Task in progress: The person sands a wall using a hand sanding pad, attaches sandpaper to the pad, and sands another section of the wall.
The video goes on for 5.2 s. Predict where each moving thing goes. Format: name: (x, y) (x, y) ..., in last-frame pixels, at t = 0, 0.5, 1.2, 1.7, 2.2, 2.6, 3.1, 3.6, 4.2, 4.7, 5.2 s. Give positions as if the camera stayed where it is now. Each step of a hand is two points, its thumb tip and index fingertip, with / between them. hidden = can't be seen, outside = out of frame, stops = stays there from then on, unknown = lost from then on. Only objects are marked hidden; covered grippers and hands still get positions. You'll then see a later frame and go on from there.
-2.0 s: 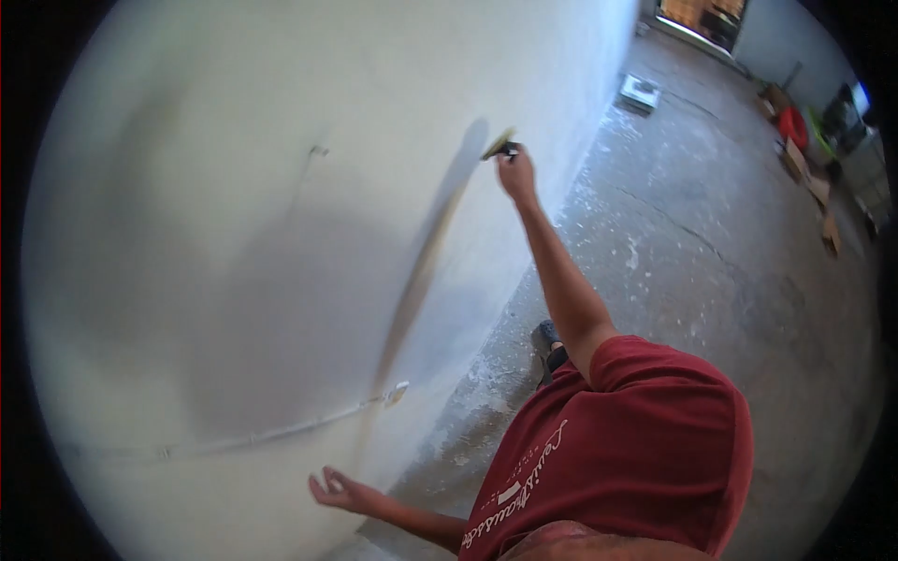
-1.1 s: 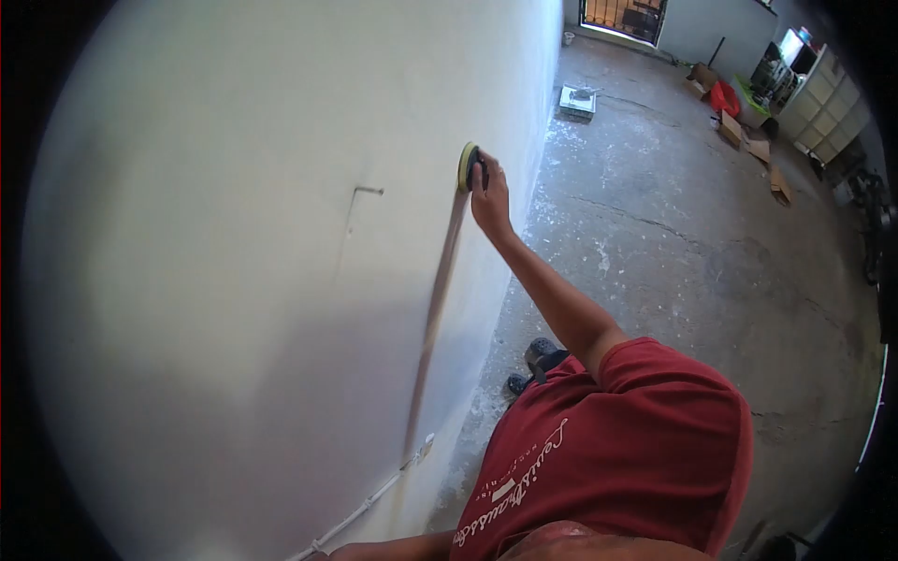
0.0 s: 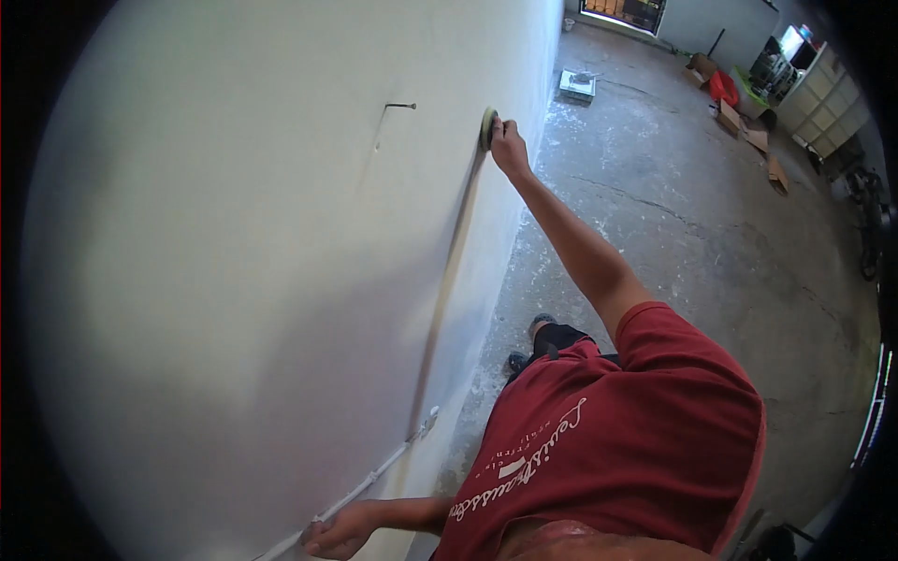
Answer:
round black and yellow sanding pad: (490, 129) (482, 139) (480, 113) (478, 107) (469, 127) (477, 168) (465, 198) (471, 234) (470, 255) (470, 243) (465, 188)
right hand: (497, 118)/(501, 124) (489, 134)/(494, 139) (481, 113)/(491, 113) (481, 108)/(492, 107) (480, 127)/(490, 124) (480, 169)/(490, 165) (474, 202)/(480, 193) (476, 235)/(482, 235) (475, 248)/(477, 263) (476, 235)/(477, 244) (472, 191)/(479, 186)

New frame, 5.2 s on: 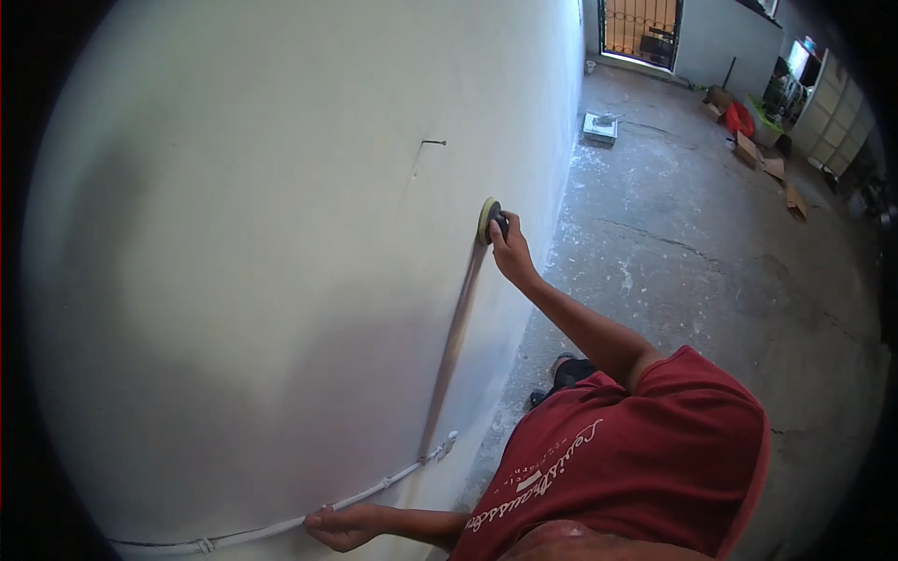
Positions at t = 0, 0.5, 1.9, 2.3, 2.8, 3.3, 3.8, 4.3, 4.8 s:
round black and yellow sanding pad: (490, 220) (484, 193) (706, 298) (705, 294) (575, 182) (531, 159) (527, 164) (519, 182) (520, 191)
left hand: (307, 524)/(323, 512) (308, 523)/(322, 510) (806, 401)/(769, 410) (790, 266)/(772, 297) (557, 215)/(570, 222) (545, 187)/(554, 189) (550, 187)/(552, 191) (573, 241)/(571, 238) (613, 285)/(608, 280)
right hand: (496, 223)/(502, 219) (489, 199)/(498, 185) (709, 292)/(709, 300) (710, 288)/(708, 297) (586, 181)/(581, 185) (544, 159)/(539, 165) (533, 164)/(530, 177) (524, 183)/(523, 196) (527, 192)/(526, 205)

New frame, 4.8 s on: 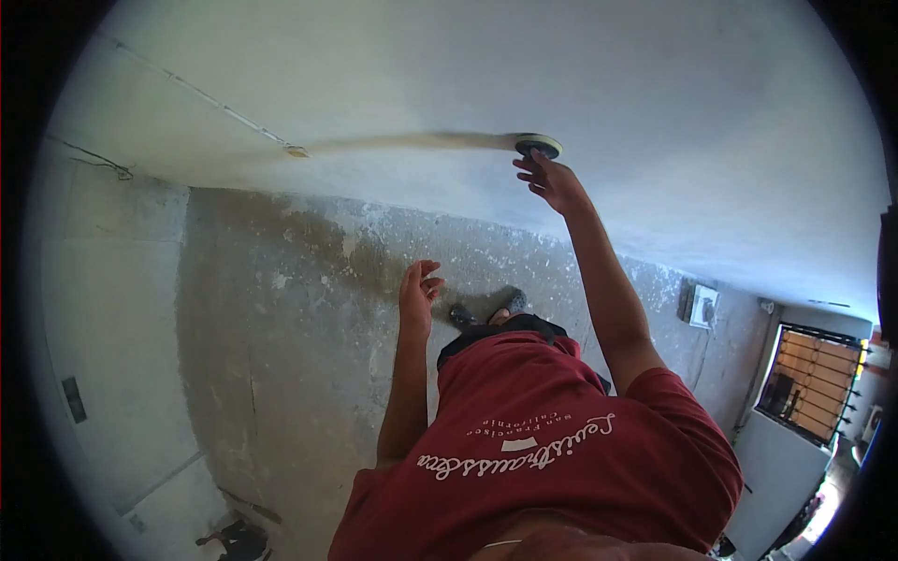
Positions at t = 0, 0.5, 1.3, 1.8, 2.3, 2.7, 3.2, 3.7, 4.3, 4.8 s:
round black and yellow sanding pad: (537, 146) (450, 212) (490, 150) (535, 30) (531, 31) (502, 38) (474, 61) (457, 86) (418, 115) (420, 125)
left hand: (416, 265)/(430, 263) (439, 244)/(442, 239) (493, 177)/(480, 181) (521, 56)/(512, 62) (534, 41)/(505, 47) (507, 41)/(476, 51) (479, 64)/(449, 76) (458, 91)/(436, 104) (418, 117)/(415, 131) (418, 128)/(420, 141)
right hand: (535, 153)/(523, 158) (453, 223)/(433, 221) (626, 265)/(629, 256) (686, 292)/(680, 295) (683, 301)/(677, 307) (681, 294)/(675, 298) (677, 303)/(671, 307) (672, 304)/(667, 309) (676, 298)/(671, 302) (676, 295)/(670, 299)

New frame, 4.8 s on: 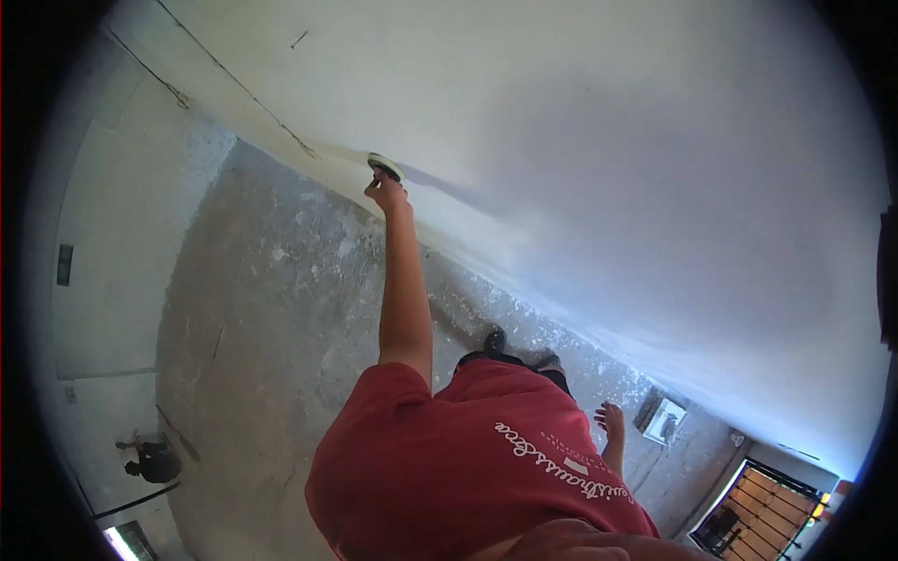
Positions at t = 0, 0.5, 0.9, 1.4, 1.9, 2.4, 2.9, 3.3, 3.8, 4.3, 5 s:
round black and yellow sanding pad: (384, 167) (386, 136) (380, 136) (388, 164) (405, 180) (425, 191) (432, 188) (434, 189) (408, 171) (403, 157) (396, 134)
left hand: (379, 170)/(383, 181) (377, 141)/(379, 153) (375, 140)/(375, 152) (384, 166)/(390, 177) (400, 182)/(408, 195) (417, 193)/(425, 205) (417, 186)/(424, 198) (422, 188)/(426, 201) (402, 170)/(412, 184) (397, 161)/(400, 174) (390, 139)/(390, 154)
right hand: (606, 403)/(601, 405) (599, 407)/(594, 409) (598, 403)/(592, 406) (608, 400)/(602, 403) (607, 405)/(603, 407) (605, 412)/(600, 415) (752, 516)/(779, 479) outside outside outside outside/(695, 543)

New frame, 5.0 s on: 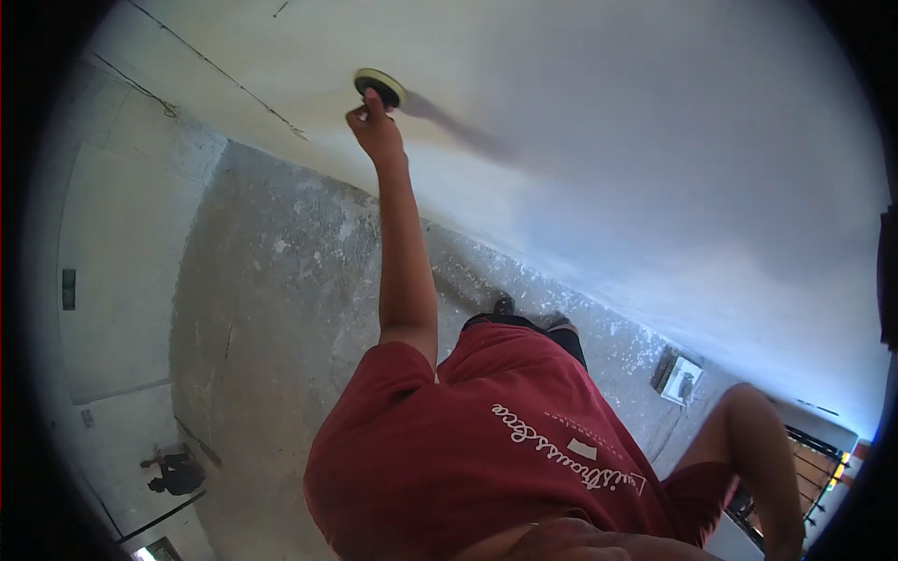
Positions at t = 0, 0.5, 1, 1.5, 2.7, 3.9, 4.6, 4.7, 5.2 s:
round black and yellow sanding pad: (379, 88) (312, 36) (301, 27) (291, 29) (308, 50) (375, 91) (361, 101) (359, 101) (365, 106)
left hand: (373, 92)/(375, 109) (306, 37)/(304, 54) (290, 32)/(289, 49) (277, 31)/(281, 50) (298, 52)/(302, 69) (361, 91)/(363, 105) (354, 101)/(362, 116) (350, 102)/(358, 117) (360, 108)/(371, 123)
right hand: (735, 531)/(745, 470) (621, 326)/(623, 338) (598, 359)/(596, 371) (616, 340)/(613, 353) (606, 349)/(600, 362) (611, 350)/(606, 362) (610, 343)/(606, 356) stops

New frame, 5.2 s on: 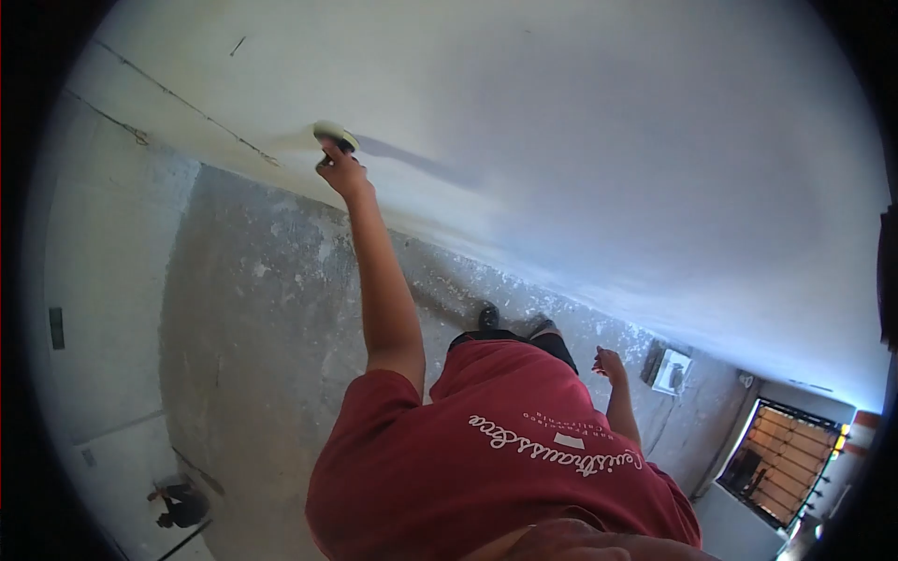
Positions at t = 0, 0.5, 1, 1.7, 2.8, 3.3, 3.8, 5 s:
round black and yellow sanding pad: (335, 137) (350, 148) (368, 163) (365, 173) (395, 185) (541, 263) (678, 398) (728, 403)
left hand: (330, 142)/(343, 154) (336, 148)/(350, 158) (355, 163)/(372, 175) (356, 172)/(374, 181) (385, 182)/(401, 196) (535, 261)/(537, 277) (659, 404)/(666, 394) (812, 372)/(797, 363)
right hand: (598, 347)/(594, 359) (597, 360)/(592, 371) (599, 356)/(593, 368) (595, 360)/(590, 371) (595, 373)/(587, 383) (601, 387)/(592, 395) (666, 429)/(664, 413) (723, 406)/(721, 405)

